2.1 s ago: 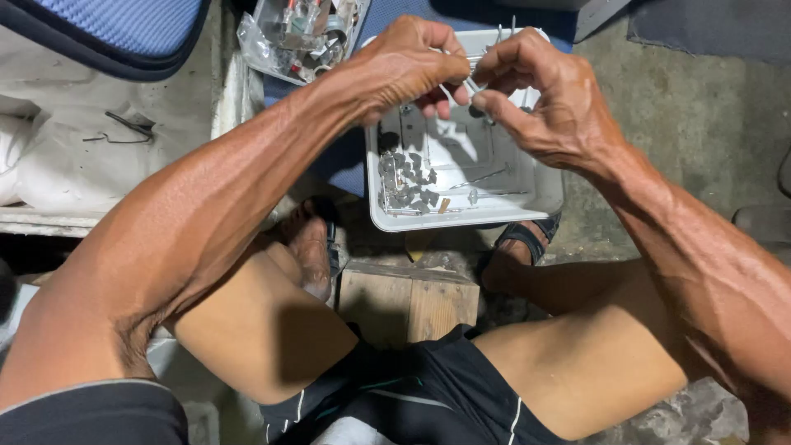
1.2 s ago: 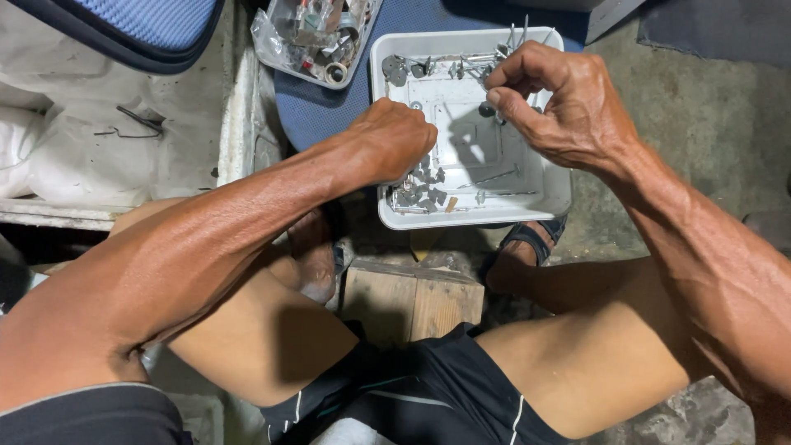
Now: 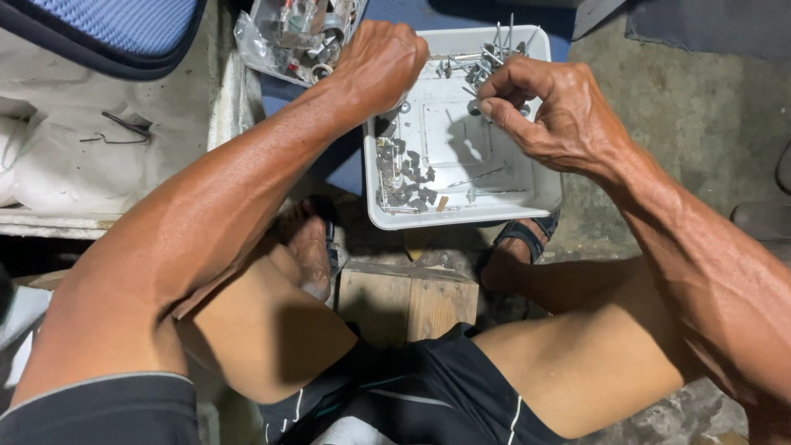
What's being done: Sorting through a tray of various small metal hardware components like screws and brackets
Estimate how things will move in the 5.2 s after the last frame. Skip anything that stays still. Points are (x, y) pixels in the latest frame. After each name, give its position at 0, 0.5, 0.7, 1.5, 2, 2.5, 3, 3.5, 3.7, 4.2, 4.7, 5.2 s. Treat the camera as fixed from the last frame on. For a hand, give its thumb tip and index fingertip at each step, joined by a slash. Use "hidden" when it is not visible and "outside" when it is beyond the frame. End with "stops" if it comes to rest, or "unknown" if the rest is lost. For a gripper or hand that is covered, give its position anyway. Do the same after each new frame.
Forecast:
silver roofing nail: (473, 94) (473, 108) (464, 105) (458, 104) (464, 104) hidden hidden hidden hidden hidden hidden hidden
silver roofing nail: hidden hidden hidden hidden hidden hidden hidden (503, 66) (503, 68) (492, 72) (510, 81) hidden
dark round washer: hidden (439, 91) (448, 108) (450, 94) (461, 99) hidden hidden hidden hidden hidden hidden hidden
left hand: (388, 45)/(397, 74) (422, 94)/(430, 95) (441, 110)/(441, 109) (447, 96)/(441, 92) (458, 99)/(456, 100) (414, 34)/(411, 44) (414, 40)/(404, 47) (488, 87)/(479, 99) (485, 81)/(471, 93) (479, 75)/(475, 83) (447, 96)/(439, 95) (433, 103)/(429, 102)
right hand: (488, 101)/(488, 105) (486, 118)/(484, 118) (482, 115)/(479, 115) (475, 121)/(474, 123) (475, 111)/(470, 88) (513, 50)/(497, 52) (500, 119)/(493, 113) (516, 74)/(513, 64) (521, 73)/(527, 67) (493, 75)/(508, 72) (510, 81)/(520, 93) (488, 120)/(488, 103)

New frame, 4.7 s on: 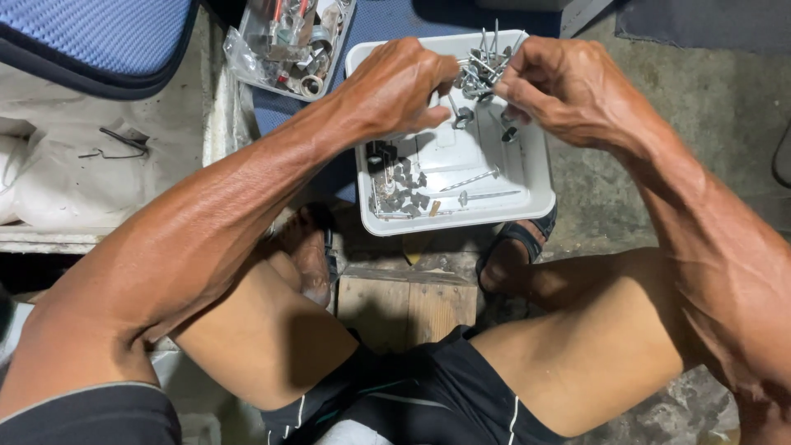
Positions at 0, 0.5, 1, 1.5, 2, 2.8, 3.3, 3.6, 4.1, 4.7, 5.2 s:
silver roofing nail: hidden hidden hidden hidden hidden hidden (499, 105) (475, 95) hidden hidden hidden
silver roofing nail: hidden hidden hidden hidden hidden hidden hidden hidden hidden (520, 108) (500, 116)
left hand: (439, 101)/(430, 100) (425, 108)/(421, 107) (439, 113)/(428, 103) (454, 109)/(462, 114) (475, 125)/(462, 113) (445, 111)/(449, 88) (480, 104)/(487, 102) (475, 113)/(475, 99) (435, 109)/(438, 113) (494, 114)/(497, 122) (485, 110)/(484, 122)
right hand: (498, 84)/(509, 96) (479, 123)/(479, 106) (478, 111)/(474, 116) (479, 110)/(482, 111) (474, 116)/(479, 93) (522, 142)/(517, 127) (505, 108)/(499, 103) (481, 94)/(478, 86) (485, 192)/(471, 180) (534, 117)/(521, 98) (512, 122)/(508, 107)

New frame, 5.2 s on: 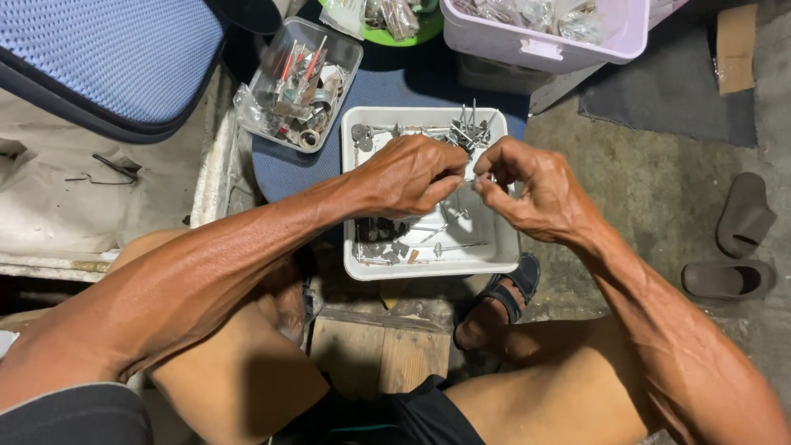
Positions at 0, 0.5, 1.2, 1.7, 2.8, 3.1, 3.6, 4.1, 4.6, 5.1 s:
silver roofing nail: hidden hidden hidden (468, 162) (467, 175) (508, 172) hidden hidden hidden hidden
left hand: (458, 174)/(457, 184) (473, 176)/(467, 165) (407, 175)/(397, 165) (448, 168)/(448, 174) (464, 183)/(464, 174) (419, 200)/(418, 197) (406, 111)/(387, 120) (411, 157)/(407, 145) (451, 173)/(447, 181) (465, 184)/(468, 169)
right hand: (481, 186)/(478, 174) (478, 168)/(478, 159) (490, 190)/(487, 176) (480, 167)/(477, 148) (463, 182)/(466, 176) (488, 187)/(490, 177) (464, 176)/(468, 163) (480, 182)/(480, 171) (479, 184)/(472, 168) (476, 192)/(482, 169)

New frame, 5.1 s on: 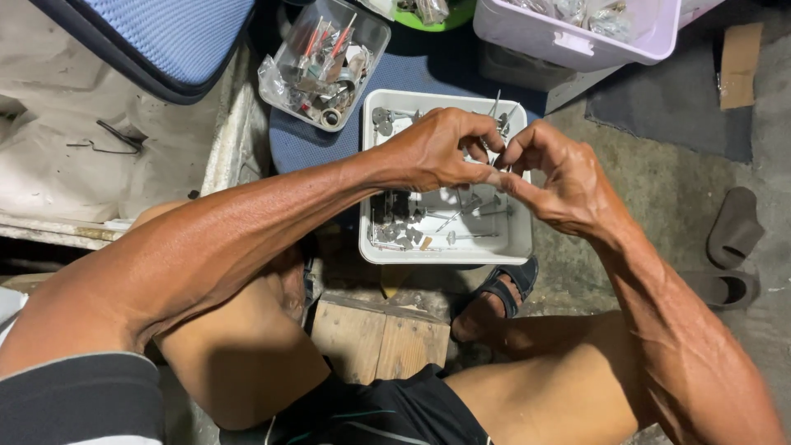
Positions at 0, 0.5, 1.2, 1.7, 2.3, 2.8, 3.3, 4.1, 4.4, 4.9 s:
silver roofing nail: (494, 168) (489, 209) hidden hidden hidden hidden hidden hidden hidden hidden
silver roofing nail: hidden hidden (485, 159) (490, 145) (473, 165) (492, 172) (500, 184) hidden hidden hidden
left hand: (491, 172)/(495, 157) (415, 189)/(413, 180) (444, 147)/(447, 131) (468, 159)/(458, 163) (464, 166)/(458, 172) (490, 187)/(480, 179) (447, 155)/(435, 156) (468, 153)/(481, 146) (484, 167)/(499, 159) (476, 156)/(472, 172)
right hand: (499, 181)/(507, 159) (506, 213)/(505, 208) (487, 167)/(481, 163) (502, 153)/(500, 132) (483, 178)/(482, 155) (498, 186)/(499, 168) (499, 190)/(495, 187) (510, 168)/(504, 162) (509, 162)/(503, 152) (505, 166)/(501, 152)

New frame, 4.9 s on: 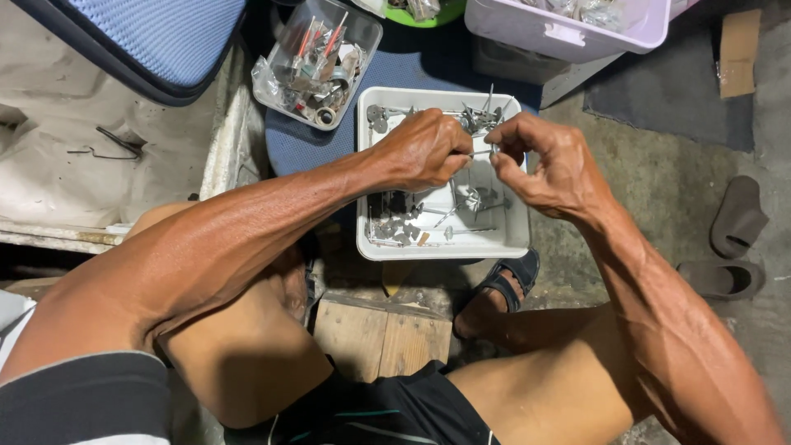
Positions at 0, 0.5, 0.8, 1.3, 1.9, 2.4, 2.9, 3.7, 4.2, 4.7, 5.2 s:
silver roofing nail: (483, 152) (480, 157) (472, 158) (481, 196) hidden hidden hidden hidden hidden hidden hidden
silver roofing nail: hidden hidden hidden hidden (471, 134) (490, 125) (479, 162) (488, 197) hidden hidden hidden
dark round washer: (493, 152) (470, 163) (478, 158) hidden hidden hidden hidden hidden hidden hidden hidden
left hand: (468, 150)/(465, 166) (458, 163)/(460, 175) (472, 168)/(480, 151) (418, 172)/(422, 153) (434, 150)/(430, 134) (473, 129)/(459, 138) (464, 166)/(473, 159) (431, 182)/(428, 172) (416, 161)/(410, 155) (427, 140)/(417, 138) (435, 150)/(424, 142)
right hand: (498, 159)/(493, 145) (488, 169)/(485, 151) (487, 171)/(485, 149) (483, 204)/(486, 191) (483, 149)/(481, 137) (499, 140)/(507, 121) (491, 174)/(496, 182) (500, 202)/(517, 211) (471, 150)/(466, 138) (473, 156)/(472, 139) (464, 139)/(461, 136)

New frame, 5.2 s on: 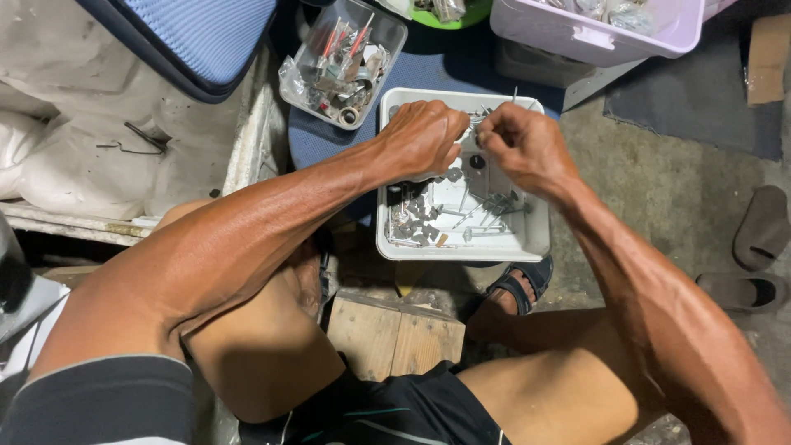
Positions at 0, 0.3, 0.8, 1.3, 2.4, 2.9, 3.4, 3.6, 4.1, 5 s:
silver roofing nail: (477, 127) (482, 122) (488, 136) (501, 136) hidden hidden hidden hidden hidden hidden
silver roofing nail: hidden hidden hidden hidden (478, 137) (500, 141) (493, 152) (503, 143) (510, 192) hidden
left hand: (456, 152)/(445, 144) (473, 130)/(476, 126) (477, 153)/(478, 151) (483, 151)/(480, 150) (450, 121)/(438, 116) (480, 143)/(474, 152) (483, 152)/(498, 146) (507, 156)/(507, 153) (426, 167)/(416, 159) (438, 148)/(427, 132)
right hand: (486, 141)/(483, 138) (489, 122)/(488, 121) (490, 136)/(488, 147) (508, 140)/(504, 137) (483, 146)/(488, 143) (518, 151)/(515, 138) (501, 154)/(507, 149) (504, 151)/(512, 147) (516, 189)/(522, 189) (496, 139)/(503, 123)

